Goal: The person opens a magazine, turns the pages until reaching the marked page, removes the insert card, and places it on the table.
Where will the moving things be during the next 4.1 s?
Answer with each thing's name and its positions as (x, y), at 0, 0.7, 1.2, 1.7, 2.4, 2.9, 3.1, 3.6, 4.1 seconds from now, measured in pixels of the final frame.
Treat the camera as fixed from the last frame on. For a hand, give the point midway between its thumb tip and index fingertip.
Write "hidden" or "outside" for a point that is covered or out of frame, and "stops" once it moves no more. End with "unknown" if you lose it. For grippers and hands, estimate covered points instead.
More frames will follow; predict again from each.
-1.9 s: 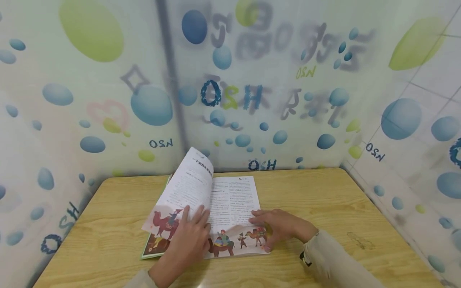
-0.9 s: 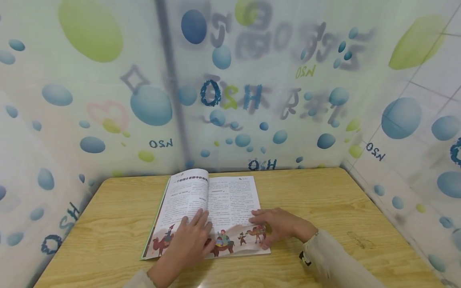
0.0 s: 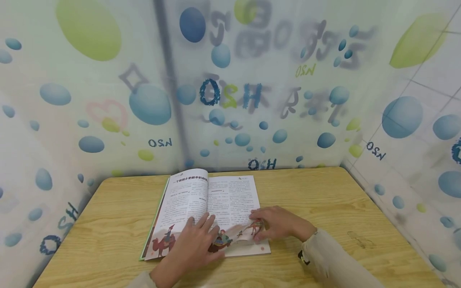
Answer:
left hand: (217, 242) (221, 233) (223, 228) (215, 231) (209, 227) (202, 231) stops
right hand: (248, 228) (252, 221) (257, 214) (253, 235) (253, 236) unknown

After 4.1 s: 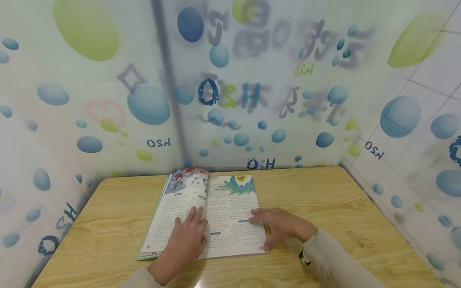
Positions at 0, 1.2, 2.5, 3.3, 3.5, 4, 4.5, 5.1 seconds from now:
left hand: (200, 230) (220, 242) (220, 230) (202, 230) (202, 231) (201, 231) (200, 230) (206, 230)
right hand: (251, 236) (247, 231) (252, 216) (251, 235) stops

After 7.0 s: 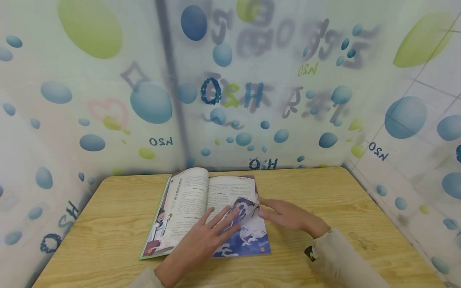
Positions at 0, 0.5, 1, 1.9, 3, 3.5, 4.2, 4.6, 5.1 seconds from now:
left hand: (226, 234) (216, 232) (203, 225) (198, 223) (198, 223) (204, 223) (224, 237) (223, 236) (226, 227)
right hand: (255, 206) (253, 232) unknown

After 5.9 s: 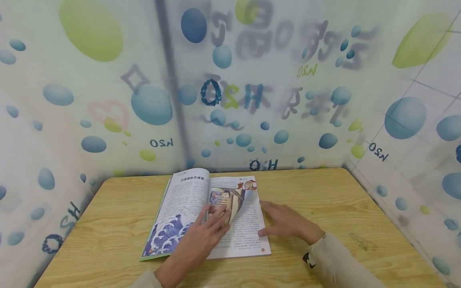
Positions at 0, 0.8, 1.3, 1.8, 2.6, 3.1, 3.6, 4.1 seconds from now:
left hand: (217, 228) (204, 234) (202, 235) (201, 236) (202, 233) (213, 234) (218, 240) (220, 234)
right hand: (255, 216) (252, 239) (251, 238) (251, 238) (251, 236) (249, 234) (248, 228) (247, 221)

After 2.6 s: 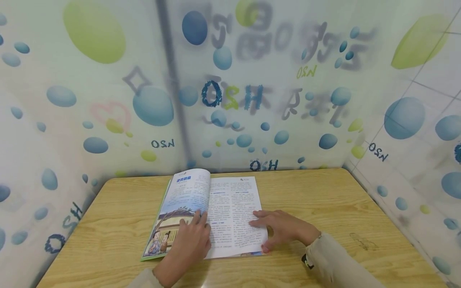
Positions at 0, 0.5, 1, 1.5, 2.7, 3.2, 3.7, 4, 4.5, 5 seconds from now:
left hand: (202, 233) (214, 234) (219, 239) (221, 234) (218, 228) (213, 227) (207, 230) (204, 230) stops
right hand: (251, 236) (250, 234) (248, 228) (247, 221) (249, 227) (251, 238) (251, 238) unknown

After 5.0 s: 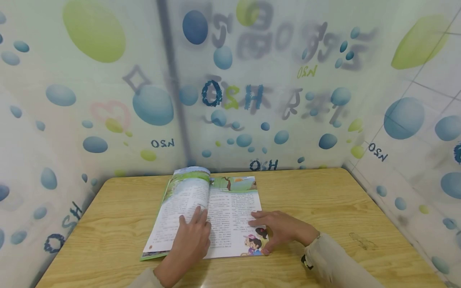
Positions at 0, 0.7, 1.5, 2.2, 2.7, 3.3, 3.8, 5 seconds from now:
left hand: (202, 232) (202, 232) (218, 231) (221, 232) (227, 225) (215, 231) (207, 232) (201, 230)
right hand: (251, 238) (250, 237) (247, 233) (247, 222) (253, 203) (252, 211) (248, 234) (248, 234)

